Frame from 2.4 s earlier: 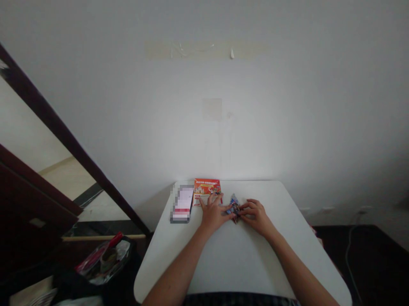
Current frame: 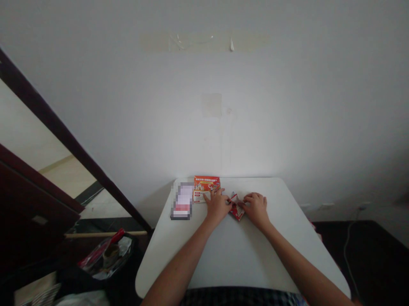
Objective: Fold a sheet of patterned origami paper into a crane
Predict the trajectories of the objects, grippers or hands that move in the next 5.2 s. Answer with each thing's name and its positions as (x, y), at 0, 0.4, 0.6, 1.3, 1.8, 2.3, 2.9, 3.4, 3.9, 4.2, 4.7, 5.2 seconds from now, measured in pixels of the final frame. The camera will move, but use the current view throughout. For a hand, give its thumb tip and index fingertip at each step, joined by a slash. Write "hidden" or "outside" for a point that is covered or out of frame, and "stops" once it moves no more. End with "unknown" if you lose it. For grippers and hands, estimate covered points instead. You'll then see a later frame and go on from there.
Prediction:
left hand: (232, 204)/(230, 203) (233, 204)/(231, 201) (233, 203)/(231, 201) (231, 205)/(231, 202) (233, 205)/(232, 202) (232, 205)/(231, 202) (239, 213)/(231, 202) (239, 212)/(231, 202) (239, 212)/(232, 203) (233, 201)/(234, 198) (232, 198)/(234, 198) (234, 203)/(234, 202)
right hand: (241, 203)/(242, 204) (240, 203)/(242, 203) (239, 203)/(241, 201) (242, 204)/(241, 198) (246, 209)/(241, 204) (242, 208)/(241, 204) (243, 206)/(242, 204) (242, 204)/(242, 204) (243, 203)/(241, 203) (241, 207)/(240, 208) stops

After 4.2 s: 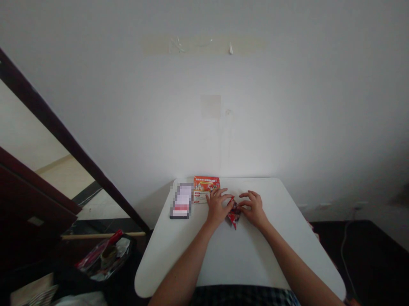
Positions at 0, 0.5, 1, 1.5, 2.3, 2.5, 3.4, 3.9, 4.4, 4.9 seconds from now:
patterned origami paper: (233, 212) (232, 214) (234, 214) (236, 216) (235, 217) (235, 218) (239, 204) stops
left hand: (232, 201)/(233, 198) (231, 198)/(233, 198) (233, 203)/(232, 202) (234, 203)/(233, 204) (233, 200)/(233, 200) (232, 199)/(232, 199) (228, 205)/(232, 201) (231, 207)/(232, 205) (234, 208)/(233, 205) (234, 210)/(232, 205)
right hand: (239, 207)/(238, 207) (237, 209)/(237, 209) (238, 207)/(237, 206) (238, 206)/(238, 207) (237, 203)/(236, 203) (236, 203)/(235, 203) (247, 201)/(244, 202) (245, 203)/(243, 203) (242, 205)/(243, 205) (238, 211)/(241, 203)

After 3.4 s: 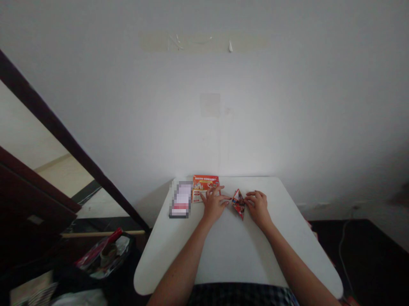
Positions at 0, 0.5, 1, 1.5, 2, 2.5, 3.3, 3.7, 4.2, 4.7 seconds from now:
left hand: (227, 204)/(231, 200) (230, 206)/(231, 204) (234, 207)/(232, 204) (233, 209)/(231, 204) (233, 211)/(231, 203) (235, 209)/(231, 202) (234, 209)/(230, 202) (233, 209)/(232, 205) (231, 206)/(231, 205) (231, 204)/(231, 205)
right hand: (246, 200)/(244, 201) (244, 202)/(242, 202) (241, 204)/(242, 204) (237, 210)/(240, 202) (241, 221)/(241, 203) (241, 206)/(241, 199) (237, 196)/(235, 194) (242, 204)/(241, 204) stops

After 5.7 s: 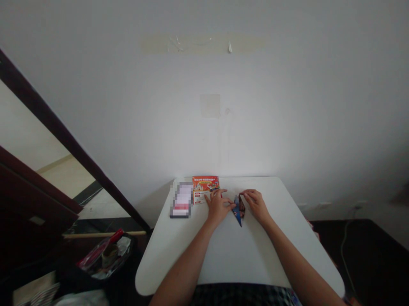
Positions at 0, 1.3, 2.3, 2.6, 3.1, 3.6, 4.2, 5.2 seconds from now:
left hand: (233, 205)/(233, 205) (232, 201)/(232, 201) (230, 197)/(231, 194) (232, 206)/(232, 202) (233, 207)/(232, 206) (235, 209)/(235, 204) (234, 207)/(234, 206) (234, 205)/(234, 201)
right hand: (244, 196)/(240, 195) (239, 208)/(238, 208) (238, 208)/(238, 208) (241, 202)/(240, 201) (245, 208)/(242, 208) (240, 207)/(241, 206) (242, 206)/(239, 203) (242, 204)/(240, 200)

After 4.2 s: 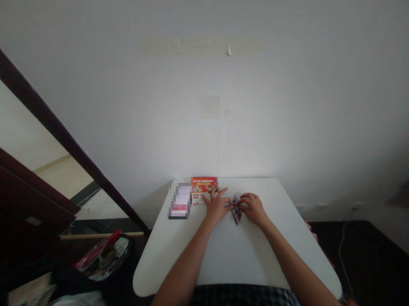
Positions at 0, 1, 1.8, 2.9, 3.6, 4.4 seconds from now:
right hand: (240, 207)/(237, 204) (241, 205)/(239, 201) (240, 207)/(240, 200) (238, 215)/(240, 200) (242, 206)/(240, 203) (241, 201)/(244, 201)

